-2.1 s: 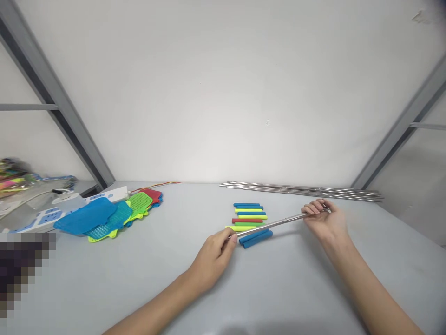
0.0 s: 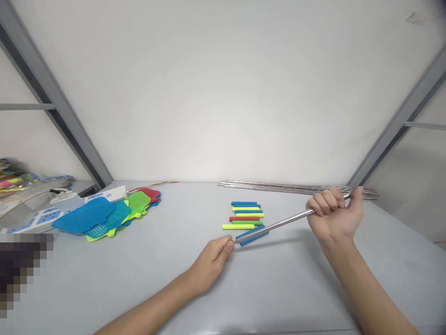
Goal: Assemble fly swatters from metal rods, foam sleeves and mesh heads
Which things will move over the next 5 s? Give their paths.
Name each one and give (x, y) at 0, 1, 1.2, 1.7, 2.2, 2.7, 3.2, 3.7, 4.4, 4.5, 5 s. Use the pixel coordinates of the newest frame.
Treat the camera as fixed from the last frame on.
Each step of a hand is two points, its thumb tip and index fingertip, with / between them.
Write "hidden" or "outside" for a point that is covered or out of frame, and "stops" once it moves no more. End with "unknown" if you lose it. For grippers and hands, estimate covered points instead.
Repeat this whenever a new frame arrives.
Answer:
telescopic metal rod: (290, 220) (284, 228) (283, 230) (276, 231) (277, 224) (282, 228) (279, 231) (275, 233) (268, 231) stops
left hand: (232, 241)/(227, 259) (239, 250)/(232, 261) (240, 250)/(232, 261) (240, 247)/(232, 261) (241, 242)/(233, 257) (242, 246)/(232, 261) (241, 245)/(231, 260) (240, 245)/(228, 259) (242, 245)/(240, 252) (242, 244)/(240, 251) (239, 249)/(234, 259)
right hand: (358, 188)/(341, 208) (344, 200)/(326, 222) (337, 202)/(321, 225) (326, 206)/(311, 229) (320, 197)/(312, 208) (325, 194)/(322, 217) (317, 200)/(315, 223) (309, 204)/(310, 227) (300, 206)/(304, 214) stops

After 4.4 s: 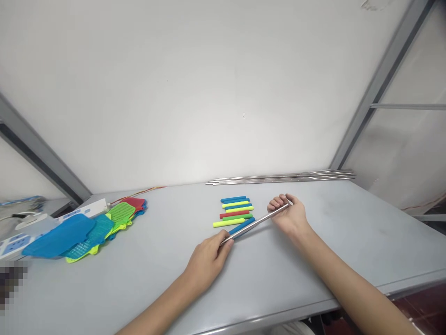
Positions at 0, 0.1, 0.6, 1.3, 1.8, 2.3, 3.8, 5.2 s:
left hand: (232, 241)/(231, 248) (231, 240)/(231, 247) (229, 245)/(225, 256) (227, 245)/(220, 260) (228, 244)/(220, 260) (227, 243)/(219, 259) (227, 244)/(225, 255) (232, 241)/(231, 250)
right hand: (284, 196)/(288, 202) (283, 198)/(287, 204) (282, 195)/(286, 205) (282, 194)/(286, 214) (279, 197)/(284, 219) (275, 198)/(281, 220) (278, 197)/(283, 207) (279, 196)/(284, 204)

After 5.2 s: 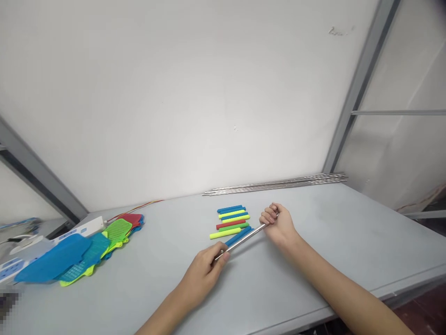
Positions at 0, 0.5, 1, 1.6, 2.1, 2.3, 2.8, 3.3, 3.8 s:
left hand: (227, 252)/(227, 261) (224, 253)/(215, 268) (226, 254)/(218, 273) (231, 256)/(224, 277) (228, 256)/(225, 264) (225, 252)/(221, 264) (225, 254)/(218, 272) (228, 253)/(219, 270) (230, 254)/(222, 271)
right hand: (272, 204)/(277, 211) (275, 204)/(278, 212) (276, 204)/(277, 219) (268, 208)/(272, 217) (266, 213)/(272, 218) (265, 214)/(271, 218) (269, 212)/(272, 226) (264, 213)/(269, 223) (263, 215)/(269, 222)

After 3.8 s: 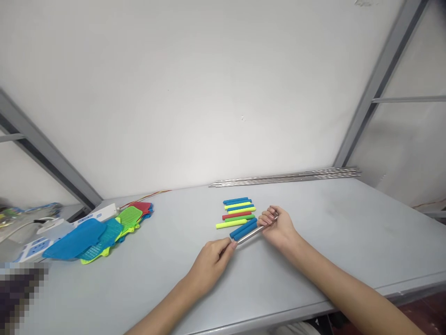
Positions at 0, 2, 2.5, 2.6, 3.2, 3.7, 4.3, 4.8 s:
telescopic metal rod: (254, 232) (260, 229) (260, 231) (260, 230) (262, 225) (265, 221) (266, 224) (265, 227)
right hand: (269, 207)/(275, 215) (273, 205)/(281, 209) (272, 206)/(280, 210) (272, 205)/(280, 210) (275, 203)/(283, 206) (277, 202)/(285, 205) (276, 205)/(284, 207) (274, 207)/(283, 207)

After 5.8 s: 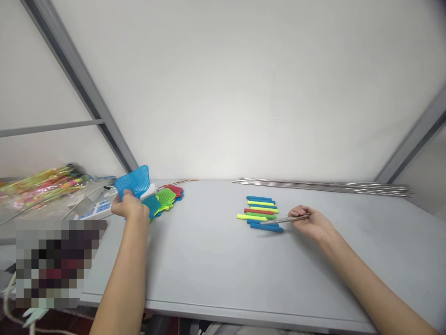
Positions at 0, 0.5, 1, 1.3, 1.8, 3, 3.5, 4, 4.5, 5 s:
telescopic metal rod: (285, 220) (284, 198) (270, 202) (263, 202) (268, 198) (268, 199) (271, 201) (267, 200) (264, 202) (265, 198)
blue mesh swatter head: (133, 181) (169, 181) (210, 185) (213, 188) (217, 191) (215, 188) (218, 186) (212, 184) (213, 187) (210, 183)
left hand: (127, 191)/(123, 192) (163, 190)/(162, 191) (214, 193)/(212, 191) (218, 193)/(222, 193) (226, 196)/(237, 196) (225, 193)/(236, 191) (231, 197)/(239, 194) (229, 196)/(236, 190) (234, 199)/(241, 193) (228, 195)/(234, 190)
right hand: (299, 210)/(308, 210) (300, 205)/(294, 201) (286, 203)/(280, 201) (286, 202)/(276, 199) (291, 199)/(279, 194) (291, 201)/(282, 196) (294, 199)/(285, 196) (290, 200)/(280, 196) (283, 204)/(274, 198) (285, 199)/(274, 194)

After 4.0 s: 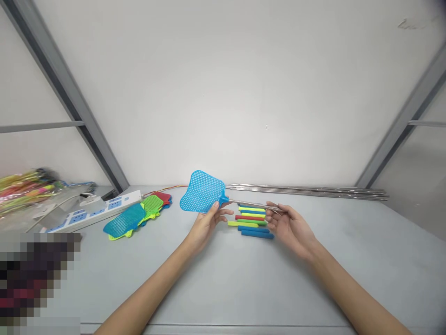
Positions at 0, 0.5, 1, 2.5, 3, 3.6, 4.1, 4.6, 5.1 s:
telescopic metal rod: (258, 207) (255, 209) (256, 205) (264, 229) (266, 230) (266, 230) (263, 228) stops
blue mesh swatter head: (203, 192) (203, 195) (201, 191) (219, 219) stops
left hand: (220, 204)/(227, 197) (225, 207)/(232, 201) (219, 202)/(225, 197) (224, 216)/(226, 214) (226, 219)/(227, 215) (226, 218)/(227, 214) (224, 213)/(227, 212) (224, 213)/(227, 213) (226, 216)/(228, 216)
right hand: (281, 207)/(270, 203) (274, 211)/(265, 205) (276, 205)/(265, 200) (277, 229)/(275, 241) (278, 231)/(276, 242) (278, 229)/(277, 242) (274, 228)/(272, 241) (274, 235)/(273, 238) (273, 238)/(276, 249)

